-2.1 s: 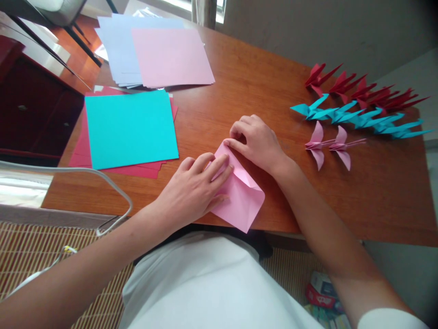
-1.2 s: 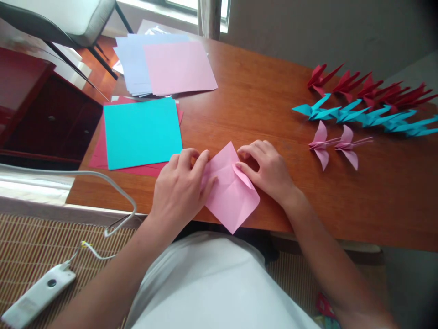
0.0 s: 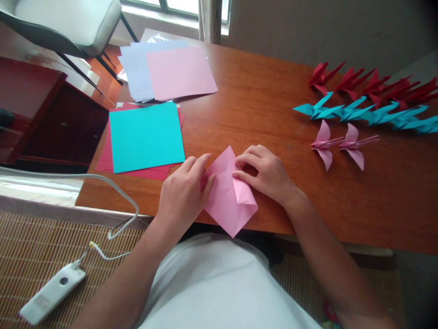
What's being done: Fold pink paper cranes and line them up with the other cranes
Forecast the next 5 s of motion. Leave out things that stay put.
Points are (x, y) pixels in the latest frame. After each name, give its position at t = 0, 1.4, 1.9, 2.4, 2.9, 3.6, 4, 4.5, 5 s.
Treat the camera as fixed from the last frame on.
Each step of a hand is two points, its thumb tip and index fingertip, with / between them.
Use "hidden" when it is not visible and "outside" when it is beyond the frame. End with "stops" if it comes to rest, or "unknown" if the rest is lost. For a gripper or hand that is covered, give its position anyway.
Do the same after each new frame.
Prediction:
left hand: (212, 174)/(211, 157) (216, 196)/(233, 175) (217, 194)/(233, 174) (216, 196)/(232, 174) (218, 197)/(236, 176) (221, 200)/(235, 175) (223, 202)/(237, 176) (220, 200)/(236, 174) (213, 190)/(222, 161)
right hand: (233, 172)/(237, 169) (240, 170)/(235, 157) (249, 177)/(245, 158) (245, 181)/(240, 168) (243, 178)/(234, 158) (241, 176)/(234, 158) (242, 176)/(236, 160) (243, 177)/(238, 161) (238, 180)/(225, 168)

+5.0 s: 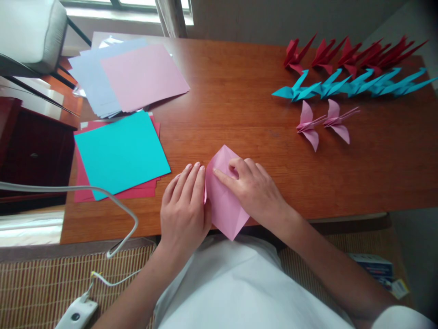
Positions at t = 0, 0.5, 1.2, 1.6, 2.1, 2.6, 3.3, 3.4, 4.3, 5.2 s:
left hand: (206, 197)/(208, 165) (208, 200)/(223, 173) (214, 203)/(225, 178) (215, 205)/(225, 179) (217, 207)/(226, 180) stops
right hand: (230, 180)/(214, 171) (233, 176)/(221, 160) (228, 171)/(221, 151) (229, 170)/(223, 149) (229, 170)/(222, 149) (229, 170)/(223, 149) (229, 170)/(223, 149) (229, 170)/(223, 148) (228, 168)/(223, 147) (230, 168)/(226, 143)

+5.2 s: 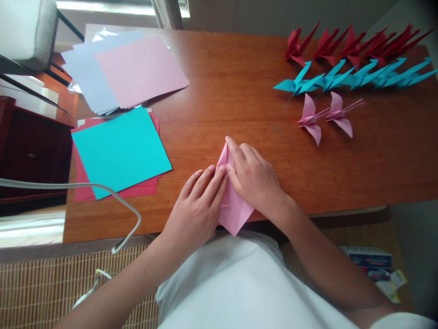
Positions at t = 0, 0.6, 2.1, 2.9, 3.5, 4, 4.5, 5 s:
right hand: (231, 164)/(227, 139) (234, 162)/(227, 139) (233, 160)/(225, 142) (233, 161)/(225, 142) (219, 162)/(225, 146) (217, 164)/(225, 145) (219, 158)/(226, 142) (223, 146)/(229, 143)

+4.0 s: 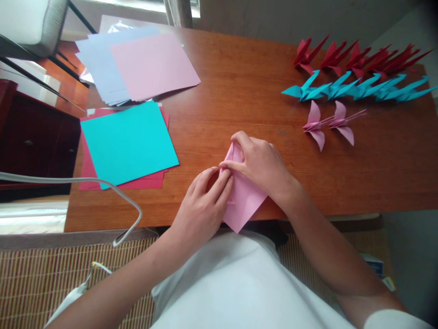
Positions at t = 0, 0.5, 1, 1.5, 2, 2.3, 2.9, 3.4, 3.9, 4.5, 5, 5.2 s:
pink origami sheet with creases: (239, 187) (240, 186) (241, 185) (241, 185) (241, 185) (241, 186) (241, 186) (239, 185) (238, 189) (245, 192) (244, 175) (244, 159)
left hand: (225, 199)/(232, 176) (225, 199)/(233, 177) (225, 199)/(233, 177) (224, 199)/(232, 176) (225, 198)/(234, 178) (225, 197)/(235, 177) (225, 197)/(234, 178) (209, 184)/(211, 162) (214, 166)/(209, 158) (231, 197)/(239, 163) (224, 166)/(225, 152) (219, 157)/(217, 145)
right hand: (223, 162)/(232, 144) (225, 156)/(233, 141) (230, 145)/(236, 143) (233, 126)/(240, 132) (228, 151)/(239, 135) (223, 161)/(233, 139) (229, 151)/(237, 135) (257, 144)/(253, 146) (260, 167)/(258, 155) (262, 164)/(259, 156) (284, 148)/(271, 147) (318, 147)/(274, 144)

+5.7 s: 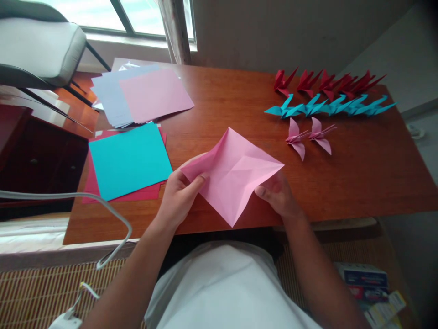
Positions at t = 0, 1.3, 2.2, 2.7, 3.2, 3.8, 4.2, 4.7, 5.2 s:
pink origami sheet with creases: (232, 173) (244, 180) (236, 175) (233, 170) (233, 171) (234, 169) (233, 172) (232, 171) (229, 171)
left hand: (209, 175)/(209, 159) (226, 207)/(227, 160) (209, 174)/(211, 159) (205, 170)/(208, 158) (202, 173)/(191, 153) (207, 178)/(209, 174) (211, 180)/(210, 171) (211, 180)/(210, 174) (206, 177)/(205, 171)
right hand: (254, 189)/(250, 162) (257, 182)/(252, 162) (264, 175)/(263, 151) (262, 175)/(265, 155) (262, 172)/(258, 169) (257, 170)/(254, 167) (255, 175)/(254, 170) (257, 174)/(257, 171) (257, 174)/(258, 171)

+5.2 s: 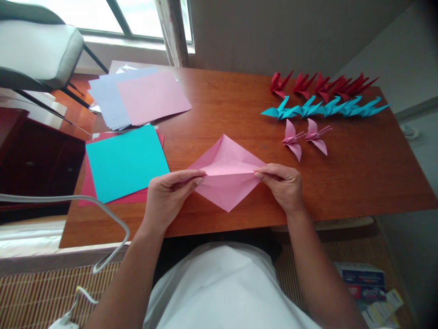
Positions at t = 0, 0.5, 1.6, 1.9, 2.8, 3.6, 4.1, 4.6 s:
pink origami sheet with creases: (227, 173) (223, 173) (232, 170) (233, 170) (238, 176) (238, 176) (236, 175) (233, 171)
left hand: (204, 179)/(202, 173) (199, 176)/(197, 170) (197, 174)/(191, 157) (200, 176)/(193, 158) (206, 178)/(200, 160) (206, 178)/(201, 160) (204, 182)/(201, 159) (213, 183)/(210, 166)
right hand: (254, 176)/(255, 172) (256, 174)/(257, 172) (267, 196)/(268, 151) (259, 198)/(264, 150) (253, 196)/(256, 154) (250, 192)/(254, 158) (251, 186)/(255, 162) (255, 185)/(253, 164)

